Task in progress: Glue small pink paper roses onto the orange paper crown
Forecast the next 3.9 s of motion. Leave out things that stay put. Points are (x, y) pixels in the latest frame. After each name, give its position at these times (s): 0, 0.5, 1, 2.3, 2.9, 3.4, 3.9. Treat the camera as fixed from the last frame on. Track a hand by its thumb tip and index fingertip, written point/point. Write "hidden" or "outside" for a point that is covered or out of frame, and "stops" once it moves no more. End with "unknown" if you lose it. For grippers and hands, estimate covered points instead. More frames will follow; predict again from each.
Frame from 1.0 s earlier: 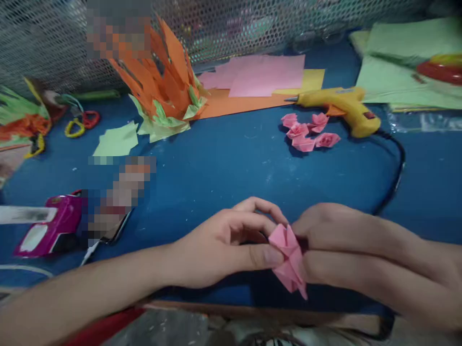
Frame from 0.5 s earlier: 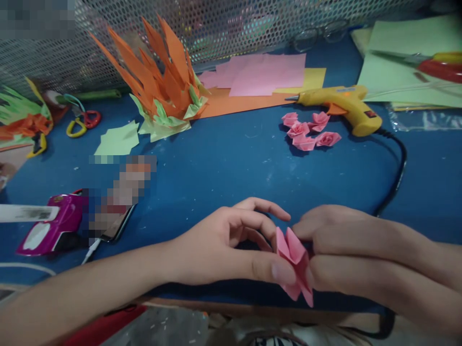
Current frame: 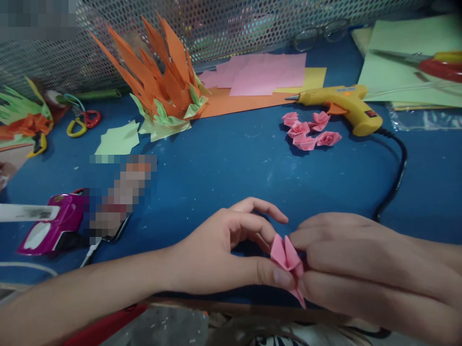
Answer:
small pink paper rose: (288, 263) (273, 249) (267, 234) (257, 213) (260, 216) stops
left hand: (296, 288)/(281, 272) (268, 246)/(268, 251) (265, 234)/(255, 225) (259, 215)/(255, 209) (262, 218)/(267, 198) (264, 223)/(268, 222) (261, 221)/(256, 183)
right hand: (344, 309)/(290, 306) (272, 236)/(278, 231) (277, 232)/(284, 228) (277, 224)/(256, 215) (278, 222)/(268, 229) (284, 220)/(271, 222) (281, 222)/(264, 232)

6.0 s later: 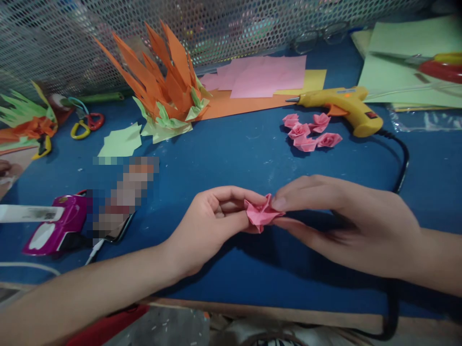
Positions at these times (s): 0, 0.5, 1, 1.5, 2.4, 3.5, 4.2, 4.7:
small pink paper rose: (261, 213) (258, 209) (262, 232) (265, 219) (264, 210) (259, 222) stops
left hand: (268, 217)/(268, 208) (268, 214)/(270, 200) (268, 228)/(282, 222) (273, 239)/(275, 197) (275, 229)/(270, 203) (265, 233)/(263, 179) (265, 240)/(269, 182) (264, 241)/(263, 182)
right hand: (288, 227)/(273, 224) (288, 215)/(261, 216) (286, 228)/(267, 233) (295, 224)/(273, 232) (293, 207)/(278, 216) (286, 224)/(273, 232) (293, 227)/(273, 237) (300, 238)/(276, 247)

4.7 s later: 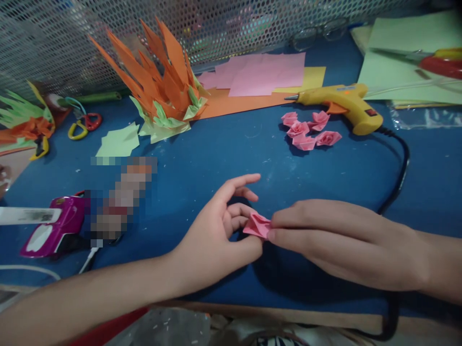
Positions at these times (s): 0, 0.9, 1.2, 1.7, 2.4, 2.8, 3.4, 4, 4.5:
small pink paper rose: (258, 226) (258, 209) (258, 210) (259, 216) (263, 209) (261, 208) (263, 201) (263, 205) (263, 213)
left hand: (262, 242)/(261, 182) (268, 216)/(261, 179) (266, 213)/(261, 179) (273, 235)/(273, 190) (270, 215)/(270, 202) (262, 202)/(262, 195) (271, 218)/(266, 195) (270, 218)/(262, 205) (273, 232)/(264, 222)
right hand: (298, 239)/(274, 249) (288, 222)/(269, 226) (283, 227)/(267, 222) (279, 217)/(268, 222) (285, 214)/(279, 214) (286, 215)/(278, 218) (283, 208)/(282, 211) (285, 212)/(278, 213) (287, 212)/(276, 217)

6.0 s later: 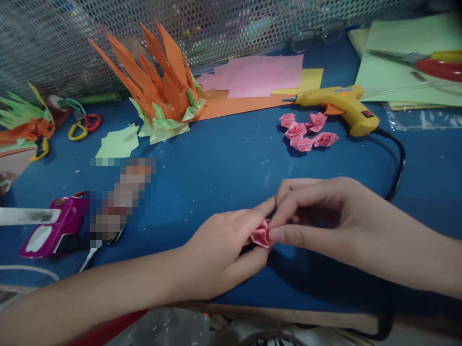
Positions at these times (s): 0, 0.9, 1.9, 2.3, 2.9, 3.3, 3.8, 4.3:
small pink paper rose: (262, 234) (268, 214) (265, 206) (268, 215) (284, 301) hidden hidden (245, 138)
yellow hot glue gun: (341, 105) (341, 105) (341, 105) (341, 105) (341, 105) (341, 105) (341, 105) (359, 79)
left hand: (273, 249)/(290, 202) (265, 233)/(261, 170) (263, 212)/(282, 197) (276, 227)/(285, 221) outside unknown
right hand: (268, 232)/(274, 243) (288, 217)/(280, 231) (290, 203)/(277, 209) (291, 206)/(273, 212) (323, 321)/(311, 312) unknown

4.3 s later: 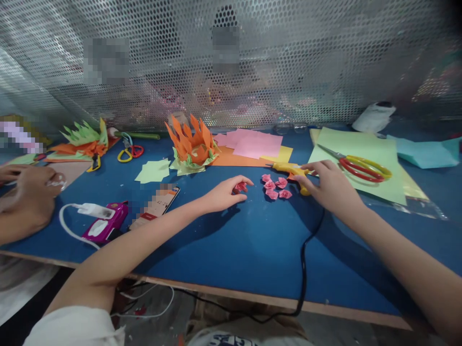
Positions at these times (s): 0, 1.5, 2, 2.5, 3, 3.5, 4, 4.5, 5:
small pink paper rose: (240, 188) (251, 187) (251, 187) (251, 187) (251, 187) (251, 187) (251, 187) (248, 188) (245, 189)
orange paper crown: (193, 149) (193, 147) (192, 148) (205, 149) (242, 158) (242, 160) (237, 158) stops
yellow hot glue gun: (295, 172) (308, 161) (310, 160) (309, 160) (315, 158) (320, 155) (348, 156) (343, 161) (328, 177)
left hand: (246, 198)/(253, 187) (193, 150)/(190, 136) (198, 153)/(193, 146) (217, 148)/(211, 147) (262, 152)/(261, 144) (244, 152)/(242, 137) (229, 122)/(234, 119) (251, 188)/(258, 186) (255, 193)/(261, 191)
right hand: (295, 178)/(300, 171) (306, 172)/(305, 178) (306, 178)/(306, 176) (306, 178)/(306, 176) (305, 181)/(309, 175) (299, 176)/(312, 168) (316, 166)/(320, 166) (314, 175)/(312, 176) (306, 186)/(301, 187)

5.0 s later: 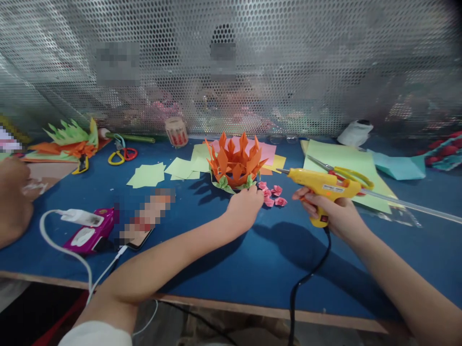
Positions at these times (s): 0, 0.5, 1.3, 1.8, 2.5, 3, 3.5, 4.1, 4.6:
small pink paper rose: (244, 196) (241, 197) (243, 204) (243, 204) (242, 204) (240, 202) (215, 186) (219, 191) (219, 191)
yellow hot glue gun: (321, 186) (304, 204) (298, 216) (300, 220) (300, 220) (294, 218) (266, 193) stops
left hand: (254, 201)/(258, 198) (240, 199)/(240, 193) (242, 204)/(244, 196) (242, 207)/(244, 197) (242, 206)/(242, 197) (239, 203)/(239, 194) (216, 188)/(212, 183) (218, 191)/(214, 187) (219, 193)/(216, 188)
right hand: (303, 194)/(298, 195) (282, 213)/(282, 215) (277, 223)/(280, 225) (282, 226)/(284, 229) (283, 227)/(284, 232) (275, 225)/(276, 228) (258, 199)/(259, 201) stops

